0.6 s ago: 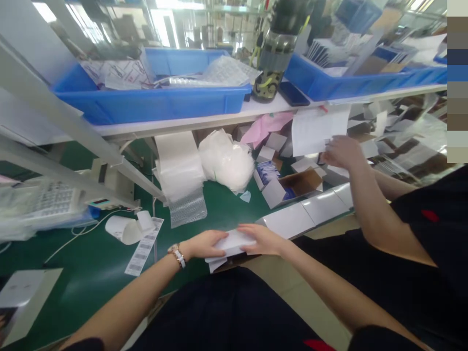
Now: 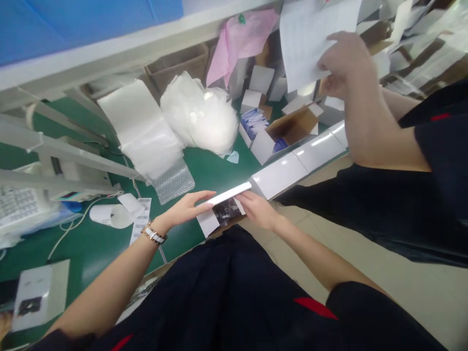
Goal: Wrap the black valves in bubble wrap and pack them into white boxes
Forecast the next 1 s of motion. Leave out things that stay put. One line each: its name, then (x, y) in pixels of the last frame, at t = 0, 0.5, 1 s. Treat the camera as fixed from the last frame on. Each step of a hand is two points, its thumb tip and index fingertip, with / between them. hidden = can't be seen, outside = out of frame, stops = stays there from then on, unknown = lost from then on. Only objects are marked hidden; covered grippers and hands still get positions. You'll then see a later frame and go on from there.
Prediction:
left hand: (214, 204)/(218, 195) (206, 212)/(204, 189) (204, 223)/(198, 207)
right hand: (241, 203)/(229, 199) (247, 197)/(244, 185) (242, 198)/(236, 198)

